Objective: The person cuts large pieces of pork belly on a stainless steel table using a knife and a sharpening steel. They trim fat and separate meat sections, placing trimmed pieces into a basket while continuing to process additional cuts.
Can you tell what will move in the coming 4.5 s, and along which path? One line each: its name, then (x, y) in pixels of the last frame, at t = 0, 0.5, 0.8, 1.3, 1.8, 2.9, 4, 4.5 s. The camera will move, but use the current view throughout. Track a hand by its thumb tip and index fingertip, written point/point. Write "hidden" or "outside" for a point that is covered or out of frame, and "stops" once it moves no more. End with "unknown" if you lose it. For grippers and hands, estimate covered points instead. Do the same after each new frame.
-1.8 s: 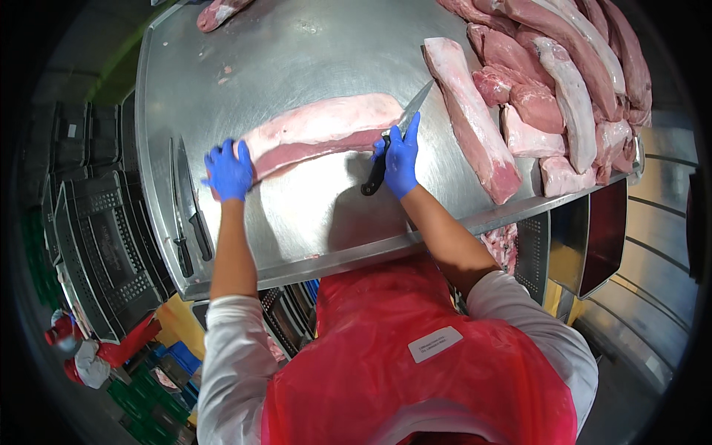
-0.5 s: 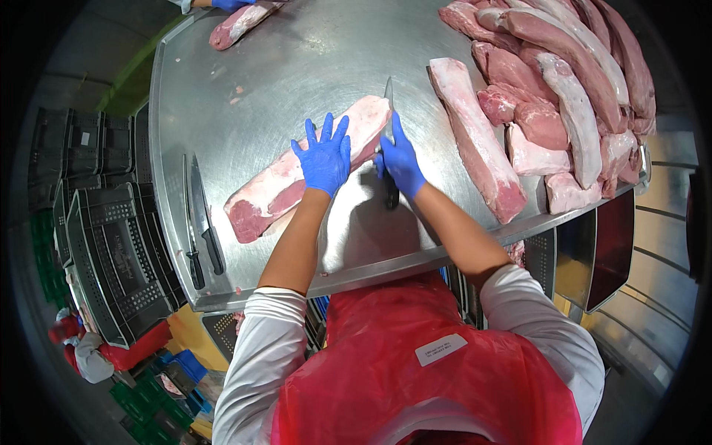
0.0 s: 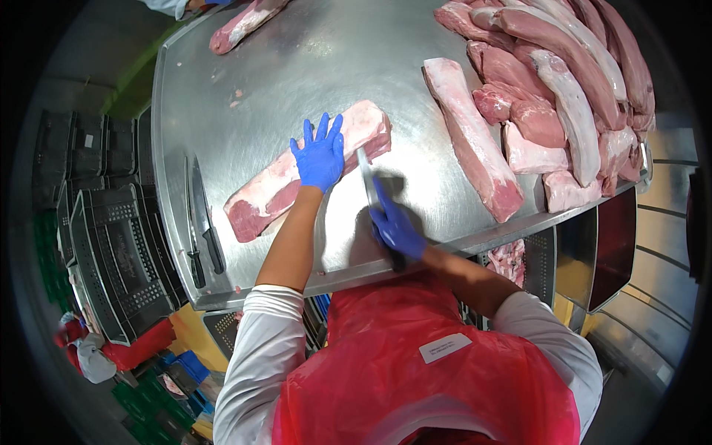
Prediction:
black-handled knife: (377, 206) (422, 179) (391, 137) (388, 222) (373, 175) (321, 200) (272, 202) (258, 252)
large pork loin: (306, 167) (300, 169) (287, 171) (306, 174) (321, 172) (330, 167) (308, 156) (301, 154)
wide strip of pork fat: hidden hidden hidden hidden hidden (336, 133) (283, 126) (132, 86)
left hand: (339, 138)/(334, 118) (378, 123)/(366, 113) (359, 117)/(352, 121) (381, 118)/(376, 121) (389, 107)/(385, 111) (382, 76)/(380, 75) (336, 39)/(321, 32) (148, 87)/(140, 93)
right hand: (375, 214)/(374, 185) (423, 181)/(435, 155) (386, 136)/(396, 111) (370, 183)/(365, 175) (375, 175)/(372, 161) (322, 211)/(319, 181) (271, 215)/(269, 188) (271, 264)/(259, 246)

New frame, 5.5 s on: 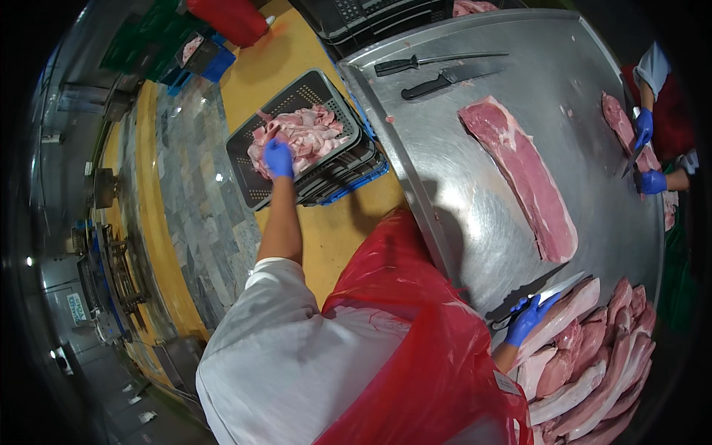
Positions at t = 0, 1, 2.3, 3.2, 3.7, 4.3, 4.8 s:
black-handled knife: (536, 298) (533, 256) (517, 253) (556, 247) (563, 241) (553, 262) (541, 252)
large pork loin: (527, 178) (517, 183) (523, 186) (525, 173) (532, 183) (537, 182) (543, 187)
left hand: (287, 144)/(287, 140) (565, 221)/(571, 215) (573, 198)/(574, 198) (579, 235)/(575, 234) (580, 264)/(580, 263) (584, 236)/(581, 233) (566, 244)/(564, 244)
right hand: (539, 295)/(558, 295) (536, 252)/(544, 265) (516, 252)/(537, 251) (558, 242)/(569, 247) (555, 247)/(554, 239) (559, 257)/(568, 261) (542, 251)/(564, 252)

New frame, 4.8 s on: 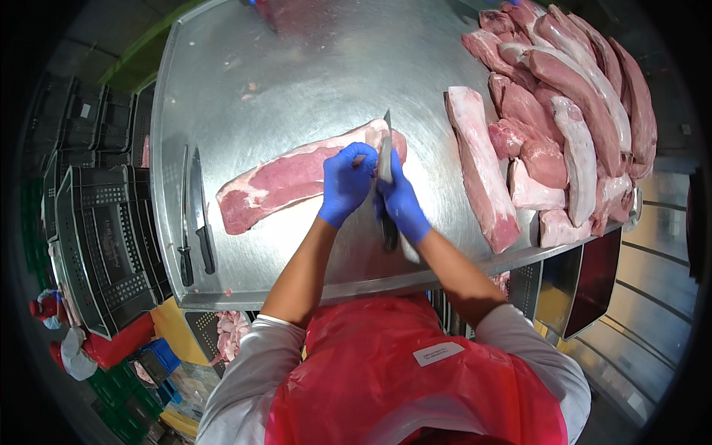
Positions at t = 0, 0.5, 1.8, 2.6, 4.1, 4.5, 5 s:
black-handled knife: (386, 178) (397, 225) (415, 216) (368, 185) (261, 209) (241, 215) (309, 207)
large pork loin: (306, 172) (306, 173) (302, 182) (301, 179) (306, 178) (285, 183) (271, 256)
narrow strip of pork fat: hidden hidden hidden (361, 156) (303, 135) (270, 131) (138, 334)
left hand: (376, 157)/(377, 159) (404, 149)/(406, 148) (372, 156)/(362, 155) (406, 157)/(406, 154) (426, 72)/(414, 58) (415, 29)/(397, 17) (55, 304)/(46, 307)
right hand: (385, 178)/(395, 145) (385, 181)/(383, 166) (411, 220)/(420, 192) (366, 201)/(361, 189) (254, 216)/(259, 186) (236, 222)/(236, 192) (242, 235)/(236, 206)

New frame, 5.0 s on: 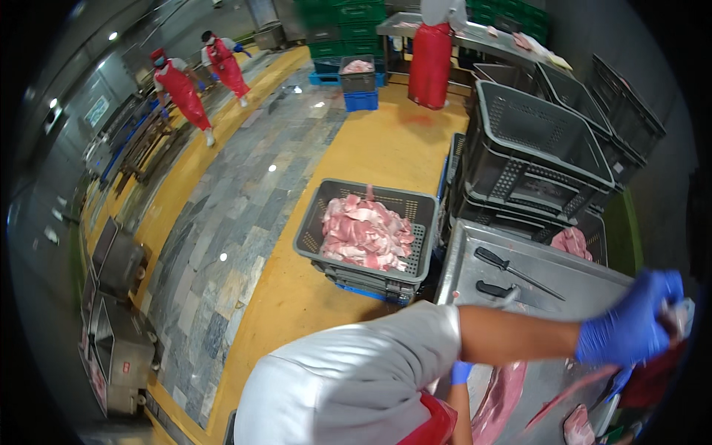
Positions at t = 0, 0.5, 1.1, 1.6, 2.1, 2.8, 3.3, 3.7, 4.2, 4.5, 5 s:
black-handled knife: (485, 393) (458, 439) (489, 389) (489, 372) (443, 405) (463, 373) (491, 363) (492, 408) (489, 393) (445, 405) (472, 431)
large pork loin: (501, 398) (501, 398) (513, 407) (519, 386) (514, 387) (511, 385) (508, 387) (506, 388) (504, 388) (494, 411) (494, 411)
narrow strip of pork fat: (578, 384) (378, 173) hidden hidden hidden hidden hidden hidden hidden hidden hidden
half piece of pork loin: hidden hidden hidden hidden hidden hidden hidden hidden hidden (519, 339) (565, 117)
small pork trimming: hidden hidden hidden hidden hidden (511, 346) (427, 228) hidden hidden hidden hidden
left hand: (640, 341)/(648, 328) (375, 131)/(380, 113) (512, 339)/(521, 336) (512, 334)/(520, 328) (509, 334)/(517, 329) (509, 353)/(510, 347) (420, 234)/(433, 226) (492, 373)/(524, 375) (497, 370)/(524, 372) (521, 360)/(537, 342) (594, 115)/(599, 100)
right hand: (497, 338)/(513, 335) (453, 435)/(467, 432) (484, 388)/(505, 389) (483, 370)/(503, 373) (435, 410)/(456, 407) (465, 369)/(489, 363) (485, 361)/(507, 365) (489, 405)/(508, 415) (489, 391)/(507, 396) (429, 410)/(453, 406) (465, 431)/(486, 436)

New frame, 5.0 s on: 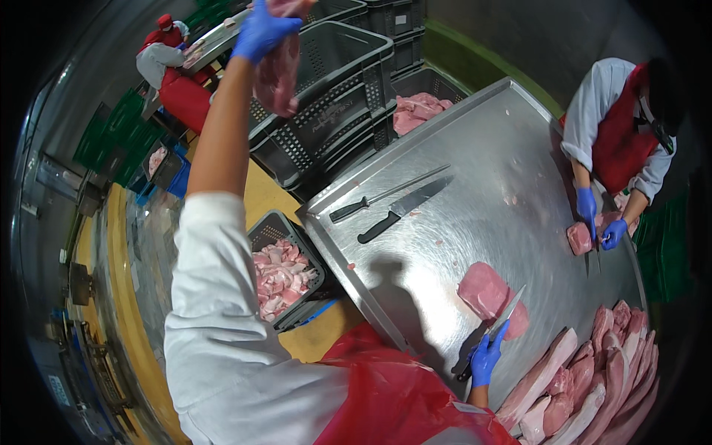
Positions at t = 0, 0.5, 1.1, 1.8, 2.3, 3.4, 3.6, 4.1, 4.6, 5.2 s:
black-handled knife: (493, 332) (507, 353) (493, 360) (478, 407) outside (497, 391) (496, 373) (508, 337) (508, 331) (463, 392)
large pork loin: (492, 298) (500, 306) (426, 234) hidden hidden hidden hidden hidden hidden hidden
half piece of pork loin: (280, 56) (292, 99) (292, 99) hidden hidden hidden hidden hidden hidden hidden
long fat-covered pork loin: (538, 378) (538, 378) (538, 378) (538, 378) (527, 380) (498, 304) (484, 265) (493, 266) (490, 256) (487, 258)
left hand: (301, 23)/(296, 6) (495, 320)/(522, 302) (423, 240)/(423, 231) (505, 341)/(527, 329) (492, 427)/(497, 419) (466, 265)/(485, 254) (480, 233)/(496, 220) (499, 318)/(513, 307) (499, 314)/(513, 305) (505, 328)/(510, 318)
right hand: (486, 337)/(509, 323) (502, 354)/(528, 350) (491, 359)/(516, 353) (469, 408)/(470, 406) outside (498, 392)/(515, 391) (492, 376)/(510, 369) (508, 335)/(521, 330) (511, 327)/(522, 319) (455, 399)/(472, 385)

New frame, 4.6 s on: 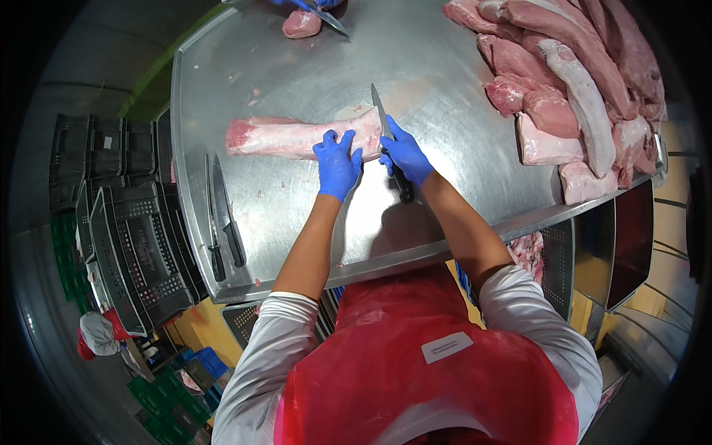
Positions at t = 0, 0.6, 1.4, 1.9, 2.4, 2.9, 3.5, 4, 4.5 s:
black-handled knife: (388, 142) (434, 226) (373, 203) (366, 195) (323, 171) (294, 145) (271, 191) (296, 268) (400, 133)
long fat-covered pork loin: (303, 138) (305, 141) (299, 142) (309, 138) (313, 142) (306, 130) (297, 147) (305, 157) (305, 157)
long strip of pork fat: hidden hidden hidden hidden hidden (303, 112) (260, 134) (152, 255) (258, 361)
left hand: (358, 152)/(352, 131) (377, 149)/(369, 138) (378, 137)/(367, 145) (392, 127)/(385, 130) (385, 114)/(382, 126) (364, 83)/(357, 98) (298, 64)/(297, 80) (158, 288)/(153, 286) (214, 367)/(214, 374)
right hand: (380, 140)/(385, 119) (436, 240)/(431, 211) (365, 201)/(372, 173) (354, 187)/(357, 174) (316, 179)/(328, 154) (287, 154)/(299, 127) (261, 189)/(258, 177) (320, 260)/(292, 253) (403, 143)/(397, 115)

